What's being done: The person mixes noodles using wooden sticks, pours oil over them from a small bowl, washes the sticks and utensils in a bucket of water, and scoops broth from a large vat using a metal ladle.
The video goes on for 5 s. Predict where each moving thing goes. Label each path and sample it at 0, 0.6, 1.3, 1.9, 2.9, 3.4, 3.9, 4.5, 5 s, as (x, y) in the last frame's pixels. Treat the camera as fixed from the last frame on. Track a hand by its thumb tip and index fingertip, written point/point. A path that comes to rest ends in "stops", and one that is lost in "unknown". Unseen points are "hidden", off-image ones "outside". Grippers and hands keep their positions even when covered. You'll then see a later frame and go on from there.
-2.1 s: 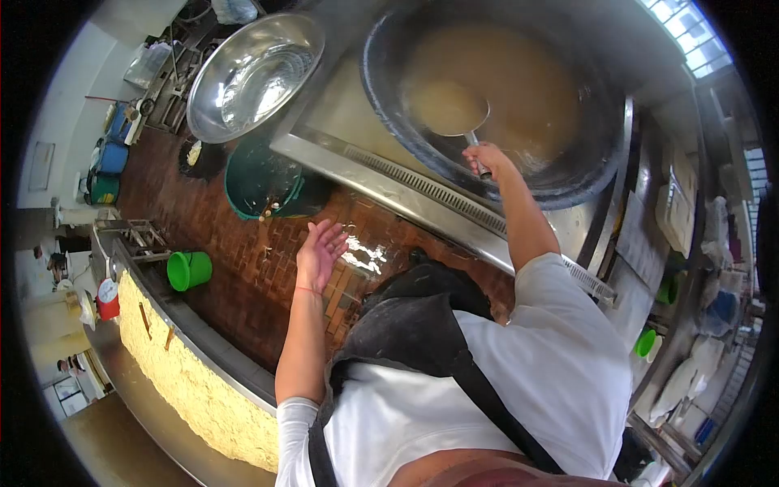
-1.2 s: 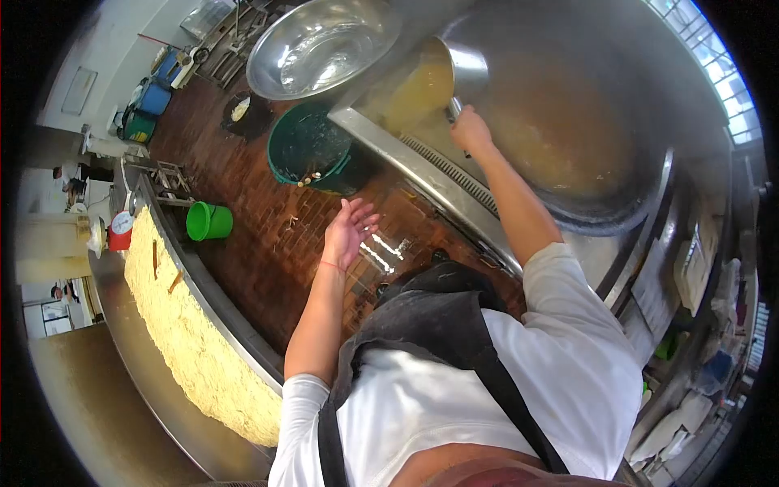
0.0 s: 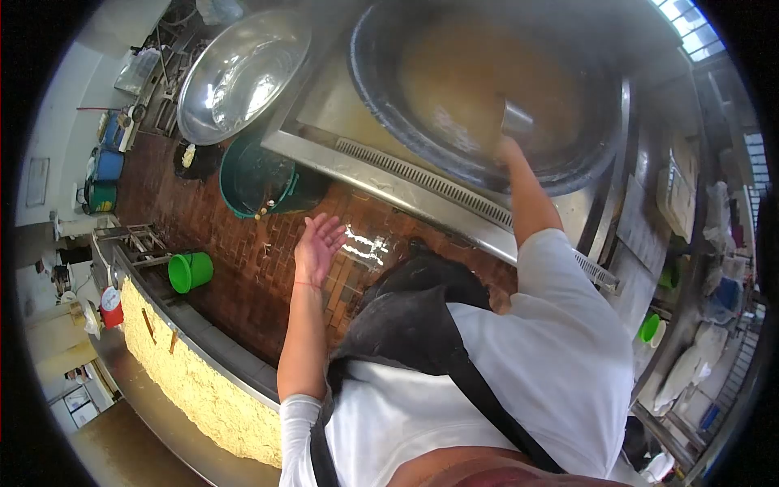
large metal ladle: (515, 119) (418, 93) (375, 74) (336, 65) (500, 114) (408, 88) (385, 82) (366, 67) (448, 52)
left hand: (306, 217)/(327, 214) (300, 215)/(321, 211) (287, 230)/(307, 224) (288, 235)/(309, 229) (303, 220)/(323, 218) (290, 230)/(310, 225) (286, 244)/(306, 236) (291, 253)/(310, 246) (300, 237)/(316, 231)
right hand: (496, 143)/(496, 145) (439, 143)/(445, 139) (384, 134)/(398, 123) (372, 124)/(377, 113) (482, 146)/(484, 149) (430, 138)/(435, 136) (395, 137)/(405, 134) (374, 129)/(388, 117) (454, 121)/(465, 108)

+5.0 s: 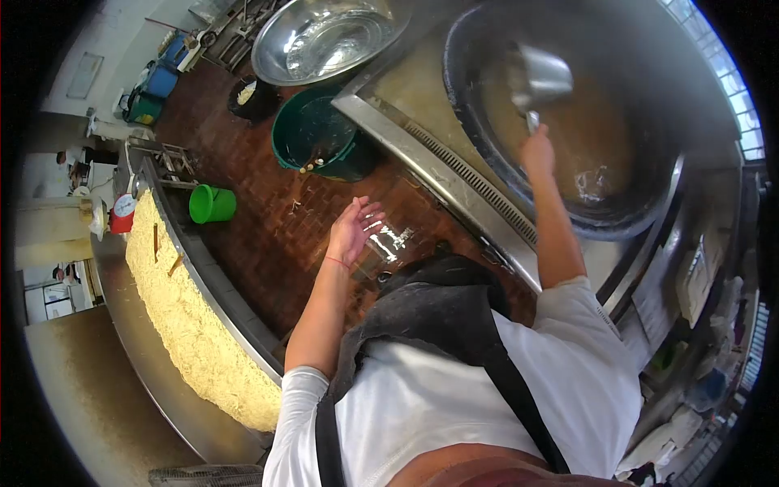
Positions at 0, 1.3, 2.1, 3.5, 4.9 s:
large metal ladle: (542, 77) (481, 81) (461, 63) (517, 110) (448, 56)
left hand: (355, 198)/(369, 198) (339, 202)/(351, 200) (330, 213)/(343, 210) (347, 201)/(358, 200) (333, 202)/(346, 198)
right hand: (528, 140)/(541, 132) (481, 136)/(487, 135) (461, 128)/(472, 120) (518, 151)/(519, 154) (456, 124)/(465, 114)

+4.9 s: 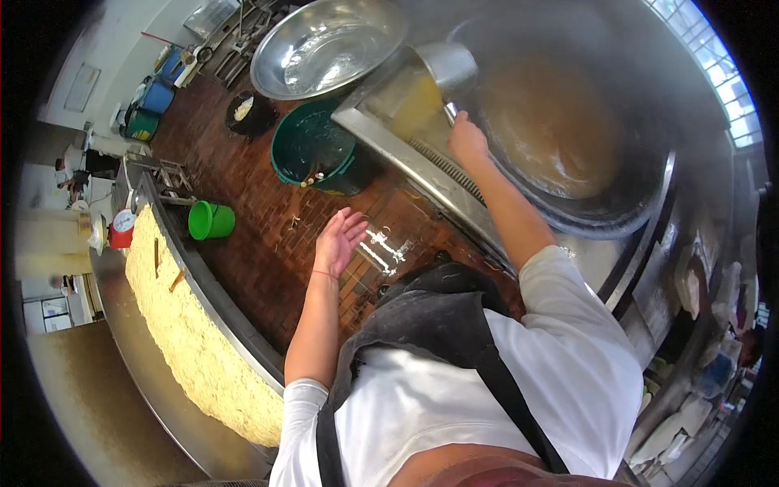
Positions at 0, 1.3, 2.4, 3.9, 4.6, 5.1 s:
large metal ladle: (446, 68) (536, 129) (477, 97) (606, 161) (535, 126) (504, 104)
left hand: (339, 213)/(351, 209) (356, 204)/(364, 202) (343, 219)/(352, 216) (361, 204)/(370, 204) (364, 207)/(372, 207) (351, 212)/(360, 210)
right hand: (455, 133)/(464, 123) (521, 159)/(521, 162) (472, 150)/(480, 148) (593, 185)/(598, 189) (526, 162)/(528, 165) (503, 156)/(507, 157)

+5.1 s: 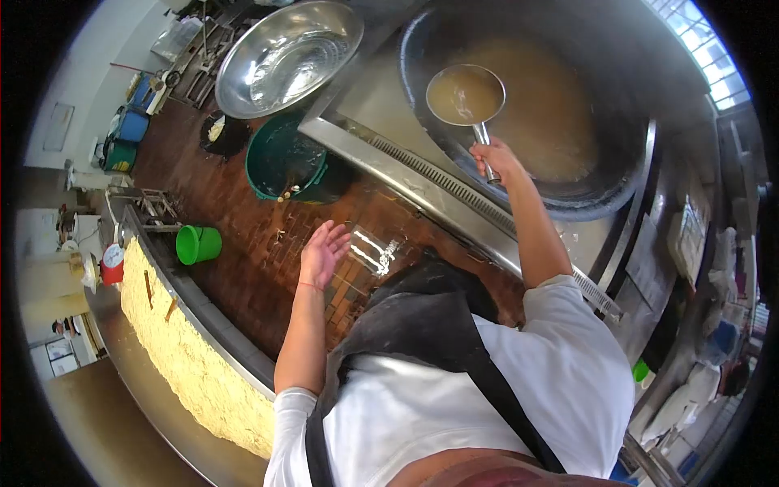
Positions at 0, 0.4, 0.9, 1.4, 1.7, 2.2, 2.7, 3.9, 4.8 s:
large metal ladle: (466, 95) (429, 89) (423, 76) (401, 67) (551, 109) (560, 142) (487, 105) (425, 77) (551, 105)
left hand: (323, 225)/(333, 222) (313, 238)/(324, 231) (309, 248)/(319, 241) (316, 233)/(327, 228) (325, 226)/(334, 222) (332, 212)/(340, 211) (320, 226)/(329, 223) (299, 250)/(309, 244) (312, 232)/(322, 228)
right hand: (471, 149)/(476, 149) (435, 146)/(442, 146) (420, 135)/(432, 128) (426, 131)/(433, 122) (543, 152)/(552, 150) (544, 165)/(546, 167) (490, 143)/(493, 146) (419, 137)/(435, 127) (540, 146)/(548, 144)

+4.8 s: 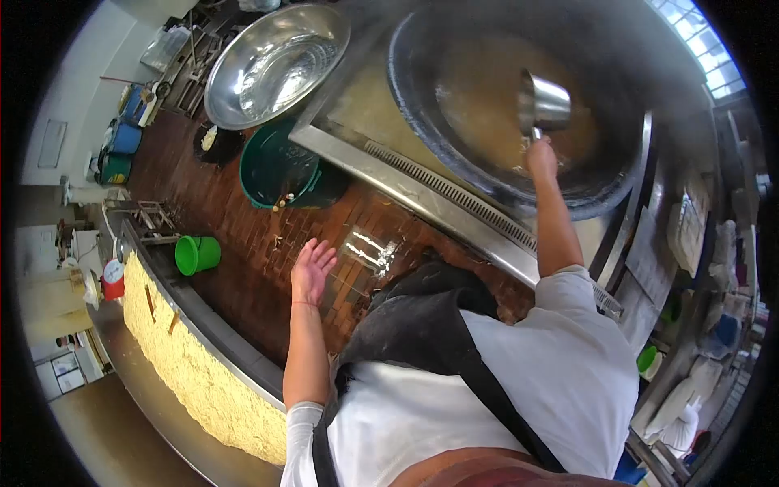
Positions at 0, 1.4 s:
large metal ladle: (544, 102) (436, 92)
left hand: (307, 245)/(317, 239) (316, 229)/(326, 223)
right hand: (534, 145)/(542, 143) (446, 145)/(454, 147)

